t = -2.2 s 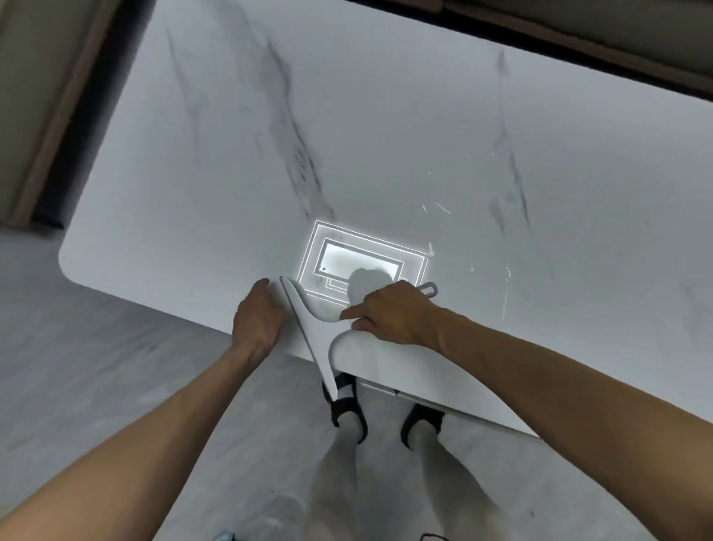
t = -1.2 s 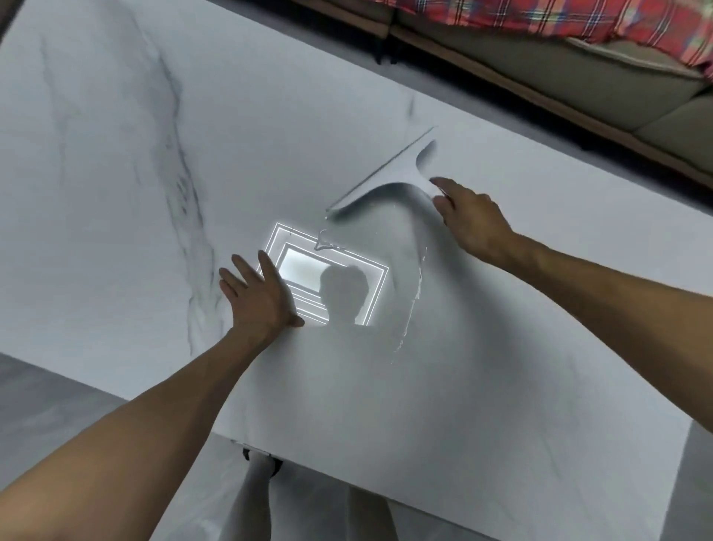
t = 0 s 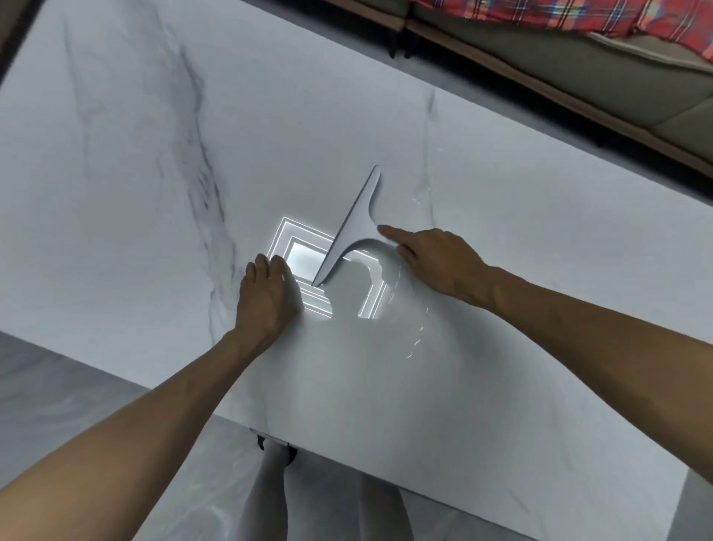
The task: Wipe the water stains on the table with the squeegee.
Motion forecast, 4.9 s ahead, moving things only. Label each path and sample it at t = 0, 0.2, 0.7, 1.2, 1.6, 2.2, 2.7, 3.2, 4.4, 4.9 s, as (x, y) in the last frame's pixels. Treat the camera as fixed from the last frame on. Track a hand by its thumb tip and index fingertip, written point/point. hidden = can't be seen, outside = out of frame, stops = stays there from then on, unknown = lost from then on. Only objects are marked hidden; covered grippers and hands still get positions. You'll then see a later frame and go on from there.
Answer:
white squeegee: (369, 230) (423, 273) (453, 146) (483, 234) (500, 110) (554, 240) (572, 197) (602, 193) (550, 170) (486, 347)
left hand: (281, 294)/(278, 272) (315, 304)/(298, 258) (353, 304)/(330, 232) (357, 297)/(333, 226) (387, 305)/(363, 221) (395, 299)/(376, 221) (395, 296)/(383, 219) (395, 313)/(385, 247) (353, 348)/(340, 296) (335, 356)/(334, 320)
right hand: (402, 244)/(381, 225) (463, 289)/(438, 268) (474, 164)/(464, 141) (519, 257)/(502, 233) (519, 137)/(505, 118) (580, 265)/(568, 243) (581, 233)/(580, 210) (605, 212)/(588, 204) (548, 190)/(538, 181) (538, 382)/(514, 350)

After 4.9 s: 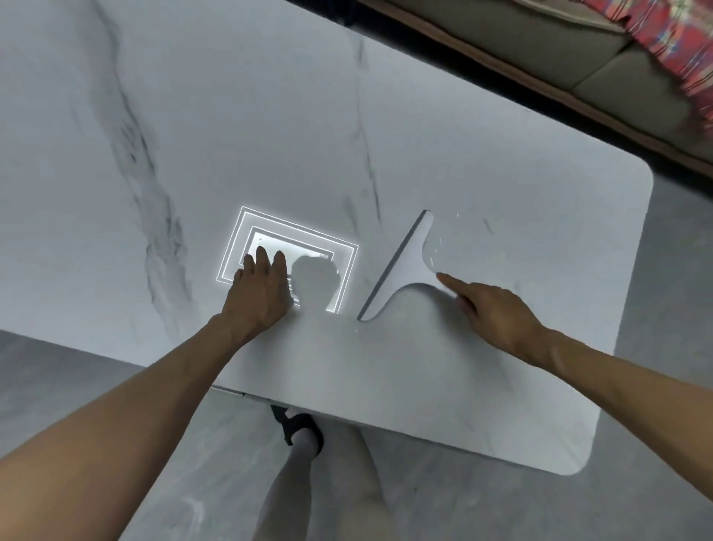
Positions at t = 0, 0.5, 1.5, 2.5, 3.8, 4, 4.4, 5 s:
white squeegee: (422, 274) (332, 349) (297, 381) (416, 404) (387, 387) (470, 364) (490, 417) (570, 369)
left hand: (278, 295)/(276, 263) (243, 345)/(248, 317) (241, 363)/(232, 333) (338, 386)/(339, 353) (306, 364)/(309, 348) (358, 371)/(362, 350) (399, 380)/(391, 349) unknown
right hand: (468, 299)/(447, 274) (364, 352)/(351, 330) (329, 378)/(314, 362) (449, 409)/(431, 391) (423, 386)/(408, 372) (512, 375)/(496, 359) (525, 423)/(502, 405) (601, 371)/(578, 355)

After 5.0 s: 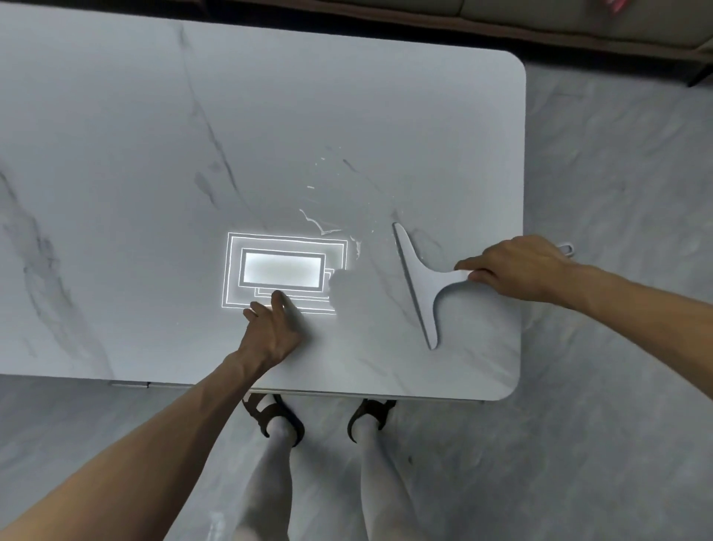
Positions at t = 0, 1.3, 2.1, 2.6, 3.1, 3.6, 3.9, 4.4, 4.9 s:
white squeegee: (438, 280) (393, 196) (339, 135) (364, 32) (414, 112) (410, 25) (451, 120) (495, 47) (514, 73)
right hand: (463, 272)/(447, 264) (422, 182)/(412, 183) (378, 144)/(354, 125) (390, 47)/(372, 31) (448, 129)/(431, 109) (434, 47)/(421, 31) (476, 141)/(466, 122) (506, 77)/(495, 77) (525, 88)/(516, 73)

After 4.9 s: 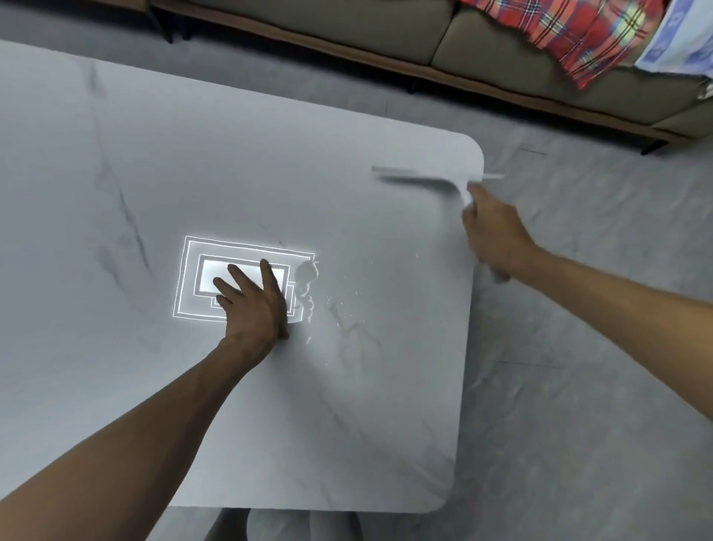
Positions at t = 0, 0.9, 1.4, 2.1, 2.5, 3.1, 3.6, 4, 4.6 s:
white squeegee: (462, 185) (464, 169) (402, 306) (327, 296) (299, 393) (100, 473) (365, 399) (352, 439) (426, 454)
left hand: (268, 297)/(249, 263) (276, 288)/(250, 258) (257, 334)/(247, 290) (179, 410)/(186, 377) (125, 452)/(131, 449) (52, 509)/(40, 471) (249, 469)/(230, 410) (243, 452)/(240, 417) (280, 455)/(271, 421)
right hand: (472, 206)/(465, 182) (465, 195)/(458, 190) (415, 338)/(410, 307) (354, 340)/(347, 306) (320, 428)/(316, 386) (143, 460)/(134, 437) (407, 417)/(393, 392) (395, 451)/(381, 420) (463, 461)/(443, 436)

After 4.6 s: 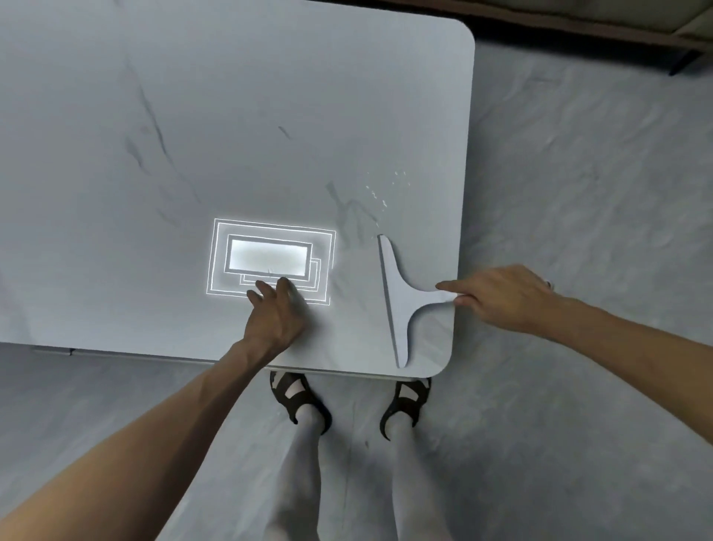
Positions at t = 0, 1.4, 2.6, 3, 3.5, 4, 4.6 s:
white squeegee: (418, 298) (314, 284) (460, 208) (324, 279) (441, 230) (512, 174) (316, 236)
left hand: (284, 304)/(276, 281) (252, 287)/(241, 268) (337, 264)/(327, 239) (261, 279)/(253, 260) (363, 308)/(356, 291) (383, 305)/(360, 268) (261, 313)/(247, 306)
right hand: (453, 297)/(435, 283) (343, 268)/(326, 265) (478, 234)/(466, 228) (358, 274)/(341, 266) (484, 224)/(462, 218) (556, 184)/(543, 193) (349, 263)/(329, 245)

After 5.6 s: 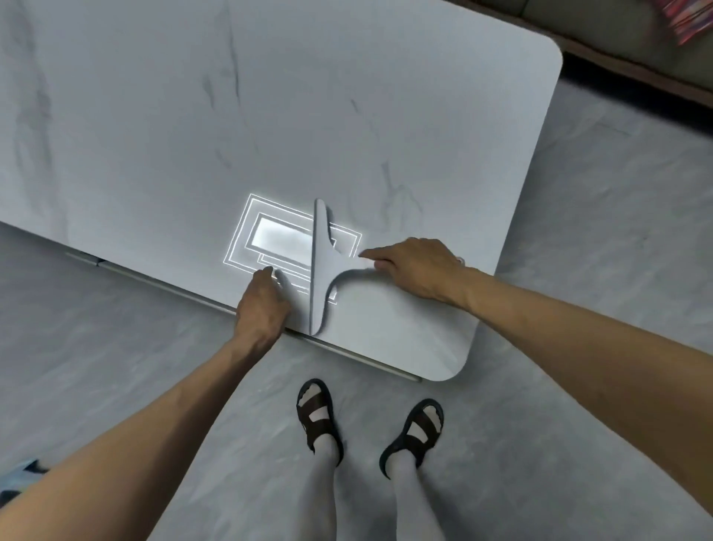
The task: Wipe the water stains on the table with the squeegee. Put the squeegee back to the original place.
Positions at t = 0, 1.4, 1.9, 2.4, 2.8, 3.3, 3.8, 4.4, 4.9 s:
white squeegee: (342, 264) (504, 228) (377, 162) (554, 298) (451, 309) (532, 276) (173, 139) hidden hidden
left hand: (274, 286)/(274, 274) (341, 282)/(333, 268) (319, 281)/(309, 266) (382, 307)/(366, 281) (367, 314)/(358, 284) (341, 328)/(342, 304) (40, 465)/(151, 439) unknown
right hand: (377, 259)/(359, 255) (547, 220)/(530, 221) (414, 194)/(394, 167) (603, 306)/(573, 292) (487, 302)/(463, 293) (576, 277)/(546, 272) (206, 237)/(195, 271) unknown

